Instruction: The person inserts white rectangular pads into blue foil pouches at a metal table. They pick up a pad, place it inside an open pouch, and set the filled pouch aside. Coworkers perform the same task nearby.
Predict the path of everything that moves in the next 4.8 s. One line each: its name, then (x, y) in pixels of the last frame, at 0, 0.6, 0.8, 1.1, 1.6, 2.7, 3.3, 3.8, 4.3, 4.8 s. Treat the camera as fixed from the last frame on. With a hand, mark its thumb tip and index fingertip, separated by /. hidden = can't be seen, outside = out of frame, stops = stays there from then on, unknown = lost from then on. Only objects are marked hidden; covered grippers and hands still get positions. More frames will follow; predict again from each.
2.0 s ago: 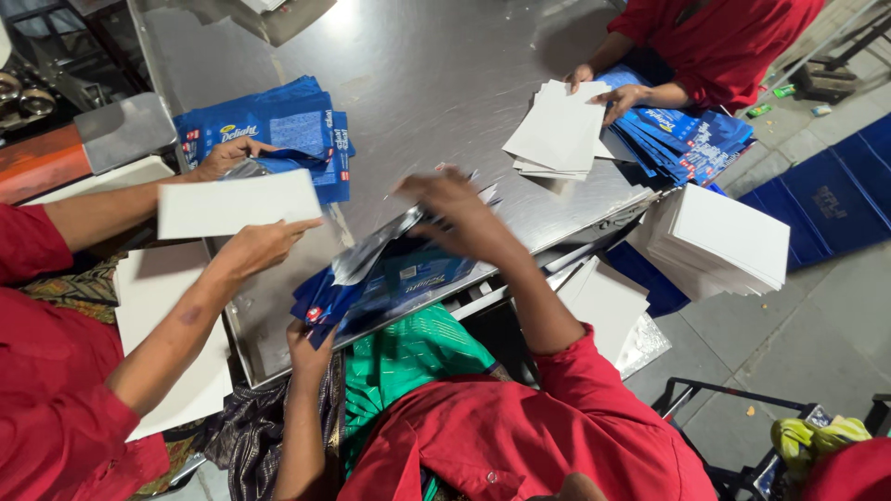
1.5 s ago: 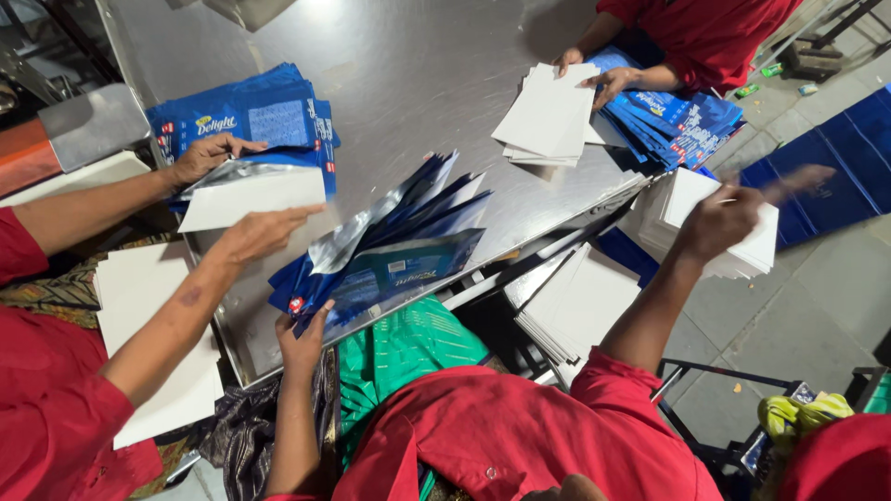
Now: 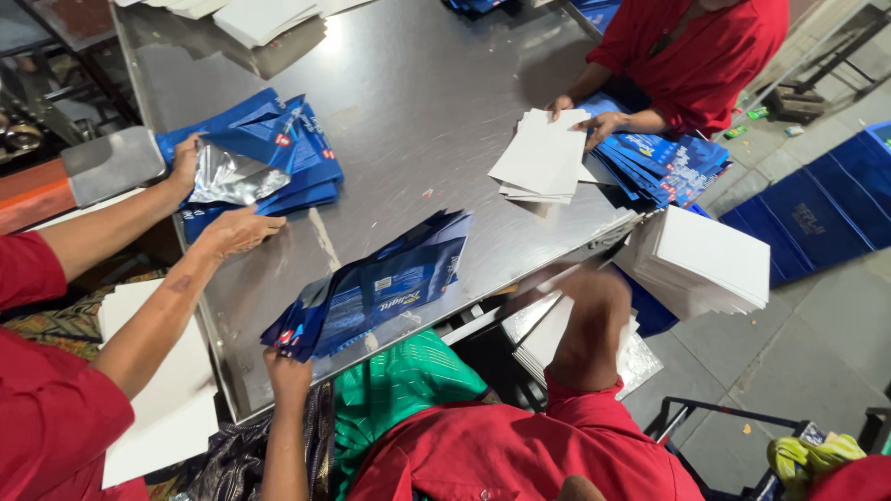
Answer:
stack of blue foil pouches: (373, 288) (373, 285) (371, 287) (370, 282) (360, 283) (373, 283) (330, 258) (480, 190) (636, 147) (642, 142)
left hand: (306, 343)/(313, 328) (303, 339)/(302, 332) (308, 345)/(311, 332) (317, 344)/(306, 335) (313, 331)/(305, 323) (326, 328)/(321, 321) (310, 329)/(305, 311) (380, 345)/(376, 326) (391, 355)/(385, 344) (393, 355)/(386, 344)
right hand: (610, 330)/(573, 310) (613, 366)/(790, 359) (498, 271)/(569, 192) (436, 281)/(440, 238) (413, 265)/(417, 249) (427, 280)/(429, 272) (445, 303)/(425, 271) (499, 238)/(495, 230) (632, 152)/(626, 153) (649, 148)/(635, 145)

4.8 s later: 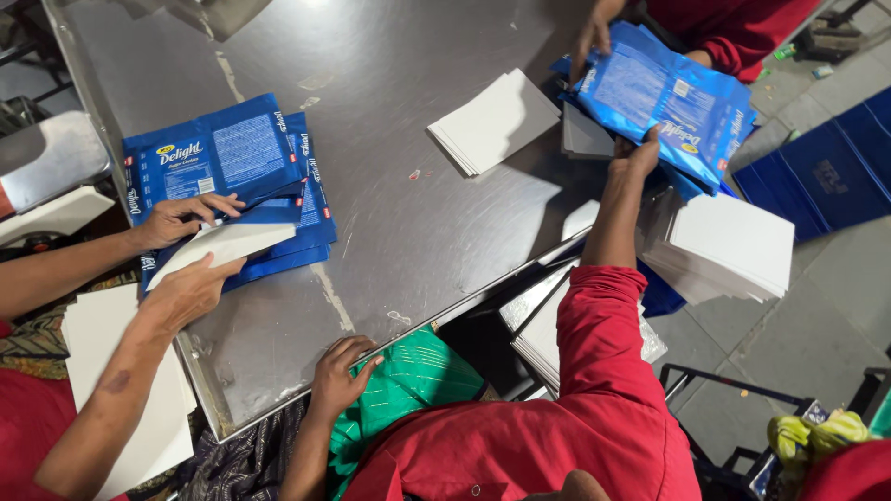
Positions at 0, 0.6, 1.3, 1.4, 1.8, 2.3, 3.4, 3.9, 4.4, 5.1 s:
stack of blue foil pouches: (661, 104) (601, 100) stops
small bunch of blue foil pouches: hidden hidden hidden hidden hidden (255, 240) (288, 219) (317, 208) (389, 219) (335, 326)
left hand: (379, 358)/(371, 345) (375, 352)/(365, 343) (368, 370)/(361, 360) (360, 386)/(355, 372) (326, 479)/(319, 452) (320, 495)/(310, 471) (310, 254)/(289, 234) (308, 256)/(296, 251) (293, 261)/(283, 254) (363, 340)/(366, 322)
right hand: (669, 110)/(652, 107) (573, 98)/(565, 96) (464, 200)/(473, 171) (463, 200)/(472, 171) (421, 206)/(426, 184) (298, 185)/(299, 189) (320, 202)/(322, 205) (362, 212)/(363, 214) (452, 215)/(454, 216) (403, 262)/(397, 253)

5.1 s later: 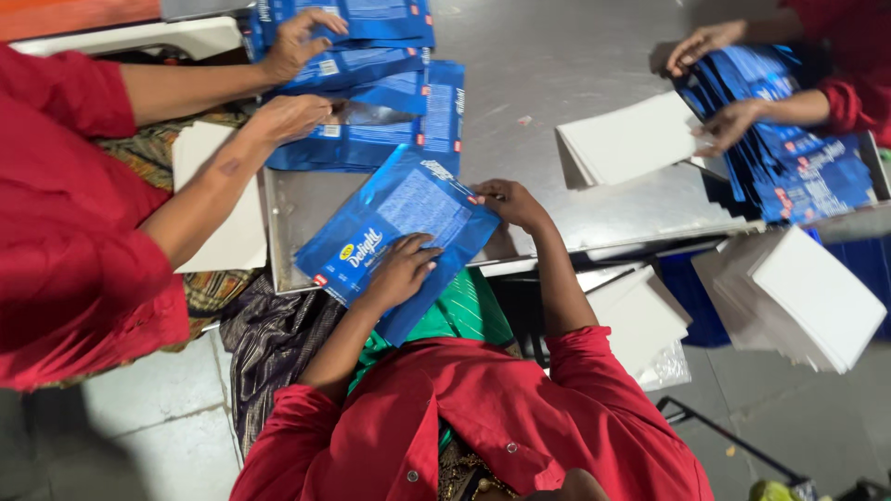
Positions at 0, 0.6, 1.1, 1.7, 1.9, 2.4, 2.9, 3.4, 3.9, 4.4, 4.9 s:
small bunch of blue foil pouches: (400, 237) (396, 235) (397, 235) (388, 219) (388, 218) (393, 229) (397, 230) (388, 236) (381, 234) (381, 232) (375, 220)
white rectangular pad: (633, 138) (633, 138) (607, 154) (508, 281) (484, 291) (489, 266) hidden hidden hidden hidden hidden
white rectangular pad: hidden hidden hidden (607, 155) (607, 155) (607, 155) (607, 155) (607, 155) (600, 151) (611, 154) (498, 299)
left hand: (426, 258)/(434, 242) (422, 269)/(430, 259) (421, 258)/(422, 254) (408, 238)/(411, 228) (408, 232)/(410, 226) (417, 231)/(418, 225) (425, 234)/(423, 226) (417, 262)/(429, 219) (417, 267)/(432, 251) (432, 264)/(431, 251) (426, 260)/(430, 251)
right hand: (486, 202)/(482, 191) (604, 191)/(614, 164) (587, 188)/(578, 186) (571, 231)/(567, 210) (516, 277)/(514, 268) (508, 236)/(505, 234) (437, 231)/(434, 221) (512, 192)/(511, 175) (570, 207)/(569, 190) (619, 183)/(613, 180) (548, 231)/(556, 209)

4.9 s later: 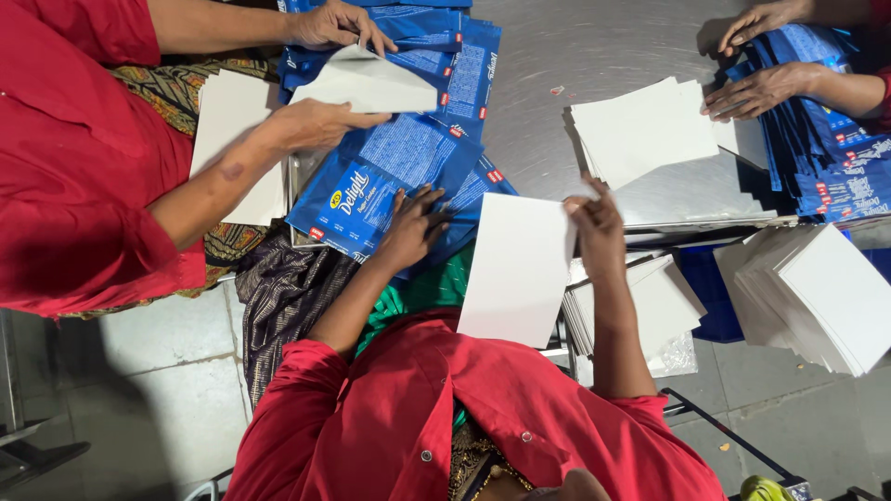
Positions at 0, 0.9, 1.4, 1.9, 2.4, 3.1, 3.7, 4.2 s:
small bunch of blue foil pouches: (394, 184) (392, 177) (396, 172) (400, 170) (396, 165) (426, 168) stops
white rectangular pad: (517, 270) (543, 275) (526, 272) (526, 262) (527, 263) (475, 243) (459, 244) hidden
left hand: (443, 227)/(447, 219) (434, 230)/(446, 222) (437, 217)/(440, 214) (440, 210)/(440, 204) (442, 209)/(441, 201) (456, 205)/(458, 199) stops
right hand: (572, 206)/(582, 184) (574, 268)/(568, 264) (560, 264)/(554, 261) (557, 257)/(550, 244) (559, 256)/(554, 240) (496, 218)/(496, 208) (480, 214)/(480, 204) (460, 219)/(463, 201)

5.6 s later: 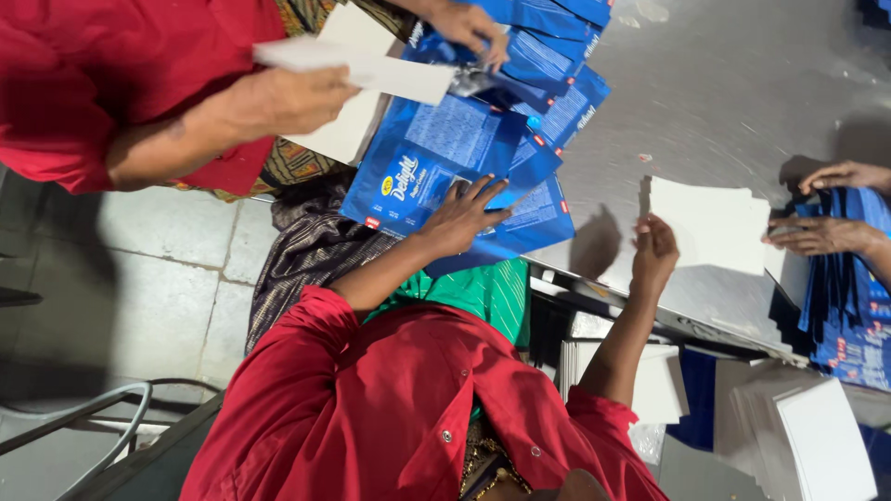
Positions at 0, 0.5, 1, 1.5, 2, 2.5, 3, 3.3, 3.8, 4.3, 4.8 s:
small bunch of blue foil pouches: (452, 170) (455, 192) (454, 198) (452, 203) (458, 188) (446, 154) (447, 150) (454, 155) (451, 160) (455, 162) (460, 157)
white rectangular pad: (707, 225) (704, 228) (717, 226) (594, 280) (534, 279) (516, 258) (506, 256) (507, 257) (501, 256) (519, 274) (518, 269)
left hand: (468, 225)/(508, 212) (489, 239)/(501, 230) (493, 231)/(500, 226) (492, 224)/(495, 219) (501, 213)/(501, 209) (502, 204)/(502, 198) (505, 198)/(506, 193) (509, 206)/(509, 202) (507, 203)/(509, 199) (511, 206)/(510, 204) (513, 207)/(513, 199)
right hand: (642, 224)/(647, 214) (639, 249)/(668, 238) (741, 277)/(763, 271) (666, 278)/(674, 260) (603, 258)/(606, 239) (581, 237)/(581, 222) (567, 222)/(566, 211) (567, 210)/(573, 205) (540, 252)/(544, 234) (557, 240)/(557, 233) (557, 233)/(551, 234)

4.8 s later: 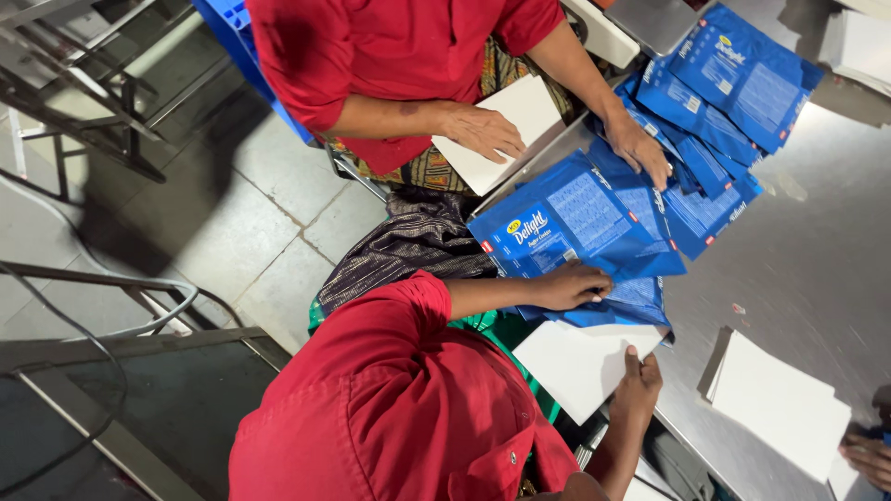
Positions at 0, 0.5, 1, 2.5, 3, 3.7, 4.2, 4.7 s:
small bunch of blue foil pouches: (574, 237) (561, 263) (566, 268) (581, 286) (578, 286) (553, 257) (553, 250) (565, 255)
white rectangular pad: (582, 362) (576, 380) (608, 431) hidden hidden hidden hidden hidden
left hand: (601, 304)/(605, 296) (594, 310)/(597, 303) (595, 311)/(596, 307) (602, 342)/(606, 336) (568, 332)/(610, 342) (560, 316)/(606, 315) (554, 274)/(601, 269) (570, 308)/(597, 315)
right hand: (632, 349)/(625, 347) (631, 378)/(620, 372) (655, 418)/(657, 410) (613, 338)/(616, 328) (624, 331)/(618, 322) (586, 304)/(589, 288) (608, 321)/(635, 325) (647, 340)/(657, 334)

